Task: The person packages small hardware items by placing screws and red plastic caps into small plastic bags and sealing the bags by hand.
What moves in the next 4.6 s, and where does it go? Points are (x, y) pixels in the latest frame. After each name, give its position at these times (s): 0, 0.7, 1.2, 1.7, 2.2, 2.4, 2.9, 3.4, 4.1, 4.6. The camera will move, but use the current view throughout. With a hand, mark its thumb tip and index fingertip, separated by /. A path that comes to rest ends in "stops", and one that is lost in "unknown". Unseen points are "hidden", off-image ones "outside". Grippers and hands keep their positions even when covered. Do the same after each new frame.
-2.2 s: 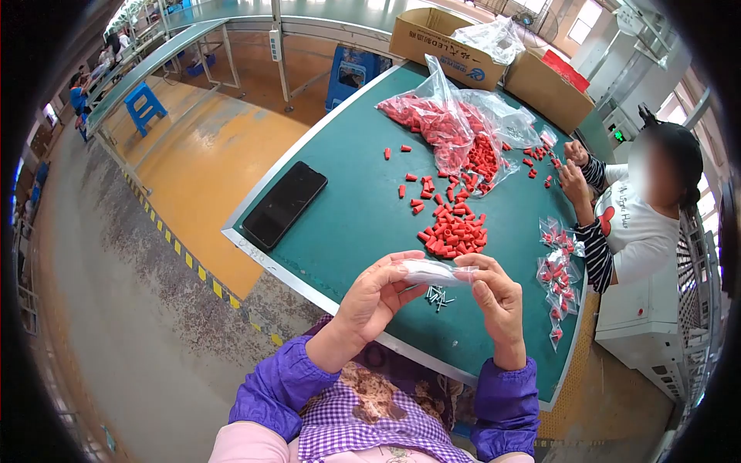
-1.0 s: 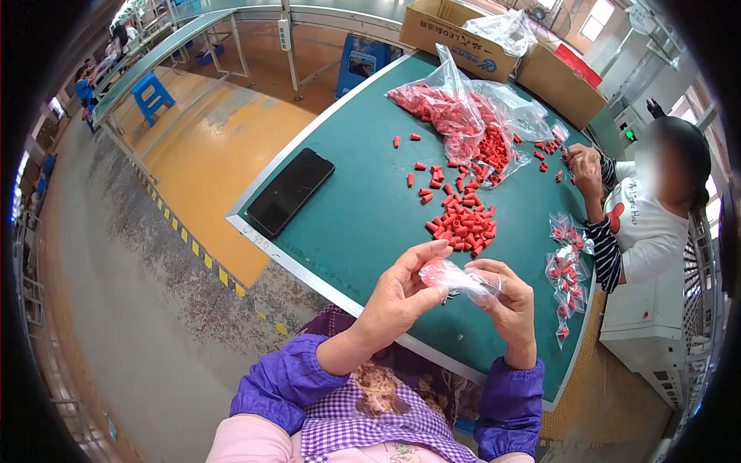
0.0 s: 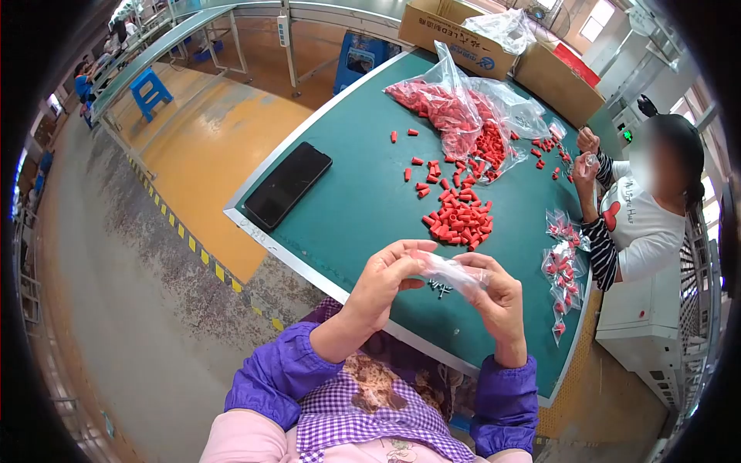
clear packet of small zip bags: (447, 272) (432, 272) (426, 272) (426, 279) (427, 283) (429, 281) (442, 266) (399, 213) (377, 179) (377, 179)
stack of small zip bags: hidden hidden hidden hidden hidden hidden hidden (468, 241) (439, 255) (420, 282)
left hand: (423, 267)/(433, 246) (426, 274)/(431, 250) (422, 275)/(428, 250) (420, 280)/(430, 255) (425, 274)/(431, 256) (426, 274)/(433, 258) (424, 250)/(427, 246) (389, 206)/(385, 197) (458, 279)/(435, 191) (425, 244)/(432, 245)
right hand: (464, 288)/(461, 270) (451, 279)/(440, 265) (443, 281)/(435, 266) (440, 284)/(437, 276) (440, 285)/(437, 277) (442, 287)/(437, 279) (455, 274)/(451, 262) (480, 248)/(474, 231) (455, 260)/(447, 248) (428, 272)/(429, 263)

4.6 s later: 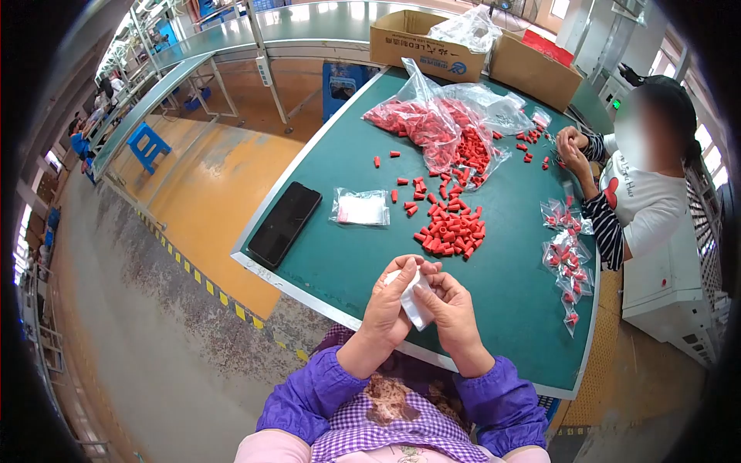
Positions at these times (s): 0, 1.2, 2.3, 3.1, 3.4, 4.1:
stack of small zip bags: (412, 297) (413, 315) (385, 321) (384, 299) (387, 303) hidden
small clear zip bag: hidden (437, 285) (418, 317) (406, 308) (419, 306) (428, 292)
small silver screws: hidden hidden hidden (438, 298) (445, 291) (445, 279)
left hand: (409, 261)/(418, 261) (430, 276)/(435, 278) (415, 306)/(417, 303) (411, 293)/(403, 294) (417, 298)/(418, 294) (438, 296)/(426, 286)
right hand: (419, 287)/(420, 278) (449, 286)/(448, 287) (432, 314)/(432, 313) (450, 303)/(446, 295) (452, 294)/(452, 294) (448, 284)/(450, 278)

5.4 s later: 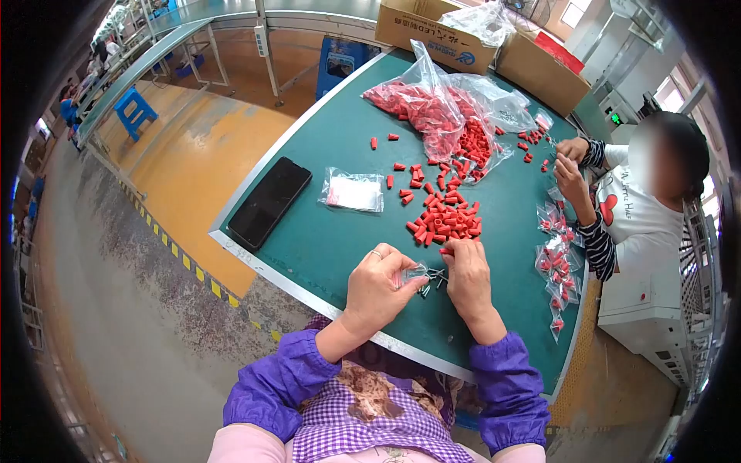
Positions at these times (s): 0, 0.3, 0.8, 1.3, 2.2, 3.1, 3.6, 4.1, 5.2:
stack of small zip bags: hidden hidden hidden (401, 275) (407, 294) (411, 288) (405, 300) (371, 290) (368, 287)
small clear zip bag: (413, 275) (411, 275) (408, 276) (429, 279) (442, 287) hidden hidden hidden hidden
small clear zip bag: hidden hidden hidden hidden hidden hidden (428, 272) (397, 283) (399, 289)
red plastic caps: (446, 251) (419, 271) hidden hidden hidden hidden hidden hidden hidden
left hand: (422, 280)/(410, 268) (424, 276)/(413, 265) (423, 276)/(414, 264) (433, 274)/(435, 266) (436, 280)/(436, 272) (400, 246)/(414, 243) (410, 256)/(421, 254) (401, 270)/(399, 271) (405, 286)/(395, 287)
right hand: (447, 256)/(448, 247) (437, 280)/(431, 264) (425, 278)/(423, 269) (445, 272)/(441, 268) (450, 278)/(451, 280) (431, 275)/(438, 277) (441, 278)/(449, 281) (480, 281)/(483, 276) (457, 288)/(457, 285)

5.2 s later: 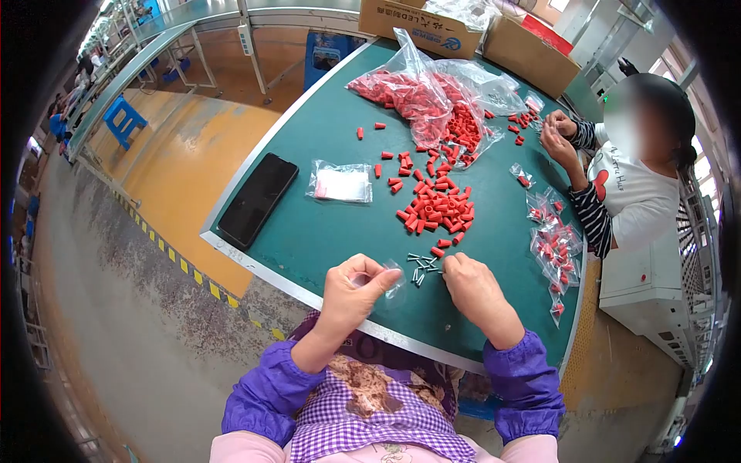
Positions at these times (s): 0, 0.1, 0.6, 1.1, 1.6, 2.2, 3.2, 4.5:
stack of small zip bags: (359, 279) (364, 281) hidden hidden hidden hidden hidden (387, 280)
small clear zip bag: (391, 279) (396, 281) (405, 284) (406, 286) (413, 286) (411, 281) (410, 277) (423, 285)
small silver screws: (442, 273) (443, 273) (452, 278) (443, 292) (436, 283) hidden hidden hidden
red plastic caps: (440, 248) (440, 248) (440, 248) (440, 248) (440, 248) (436, 248) (411, 275) hidden
left hand: (396, 276)/(387, 277) (403, 278)/(386, 275) (414, 290)/(399, 278) (419, 292)/(403, 281) (422, 293)/(407, 280) (420, 290)/(406, 275) (421, 281)/(405, 268) (422, 278)/(420, 277)
right hand: (452, 275)/(451, 272) (452, 276)/(453, 272) (458, 278)/(460, 272) (458, 296)/(450, 288) (444, 292)/(444, 282) (444, 257)/(441, 243) (428, 279)/(423, 263) (432, 277)/(434, 275)

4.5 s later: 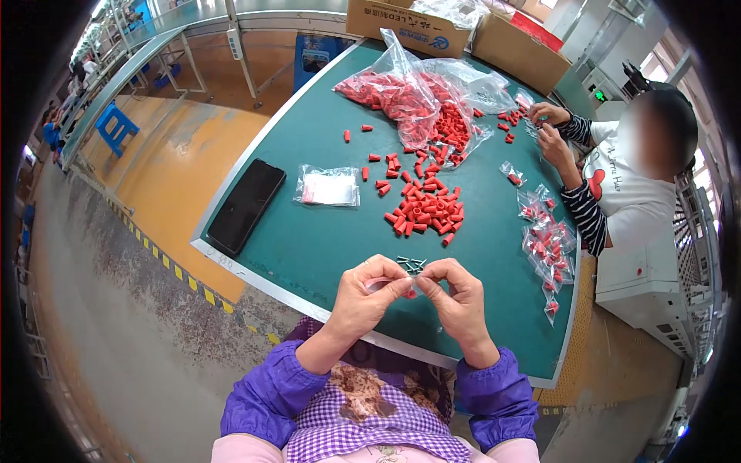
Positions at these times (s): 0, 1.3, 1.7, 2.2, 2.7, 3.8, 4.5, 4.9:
stack of small zip bags: (375, 285) (381, 302) (363, 300) (361, 296) hidden hidden hidden hidden
small clear zip bag: hidden (411, 299) (396, 303) (388, 293) (386, 294) (380, 277) (378, 270) (378, 270)
red plastic caps: hidden hidden hidden hidden hidden (408, 218) (389, 266) hidden
left hand: (410, 282)/(408, 281) (396, 271)/(408, 259) (393, 293)/(400, 288) (395, 293)/(393, 286) (402, 299)/(387, 288) (399, 284)/(381, 272) (395, 272)/(381, 260) (400, 272)/(386, 259)
right hand: (420, 281)/(422, 279) (426, 285)/(430, 281) (440, 280)/(444, 272) (426, 274)/(427, 265) (432, 270)/(435, 268) (406, 233)/(406, 224) (395, 265)/(392, 254) (393, 265)/(396, 260)

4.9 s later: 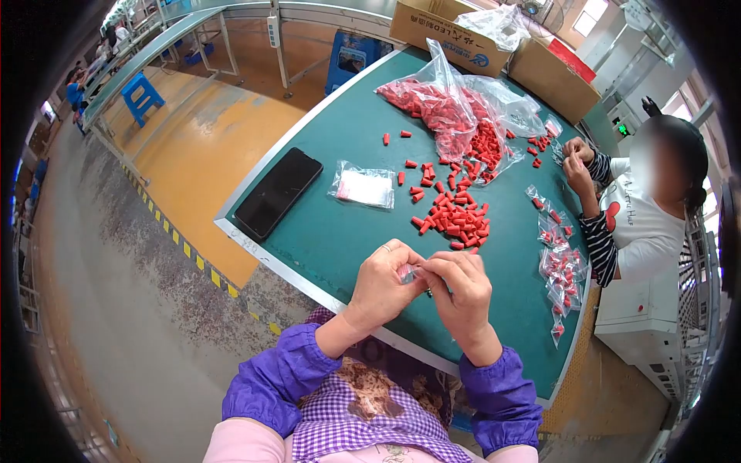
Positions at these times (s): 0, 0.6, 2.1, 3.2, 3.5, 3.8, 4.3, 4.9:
stack of small zip bags: hidden (408, 277) (414, 290) (422, 307) (411, 294) (410, 287) (386, 274) (387, 281)
small clear zip bag: (410, 273) (434, 278) (445, 284) hidden hidden hidden hidden hidden
small clear zip bag: hidden hidden hidden hidden (451, 283) (446, 286) (421, 284) (420, 296)
left hand: (429, 278)/(417, 264) (441, 285)/(438, 269) (445, 280)/(445, 276) (432, 255)/(450, 254) (440, 272)/(445, 257) (441, 283)/(447, 277) (419, 269)/(418, 269) (423, 282)/(421, 278)
right hand: (427, 270)/(431, 265) (454, 271)/(450, 267) (454, 277)/(454, 276) (461, 263)/(458, 265) (462, 274)/(462, 273) (452, 279)/(454, 271) (454, 284)/(454, 276) (441, 294)/(440, 289)

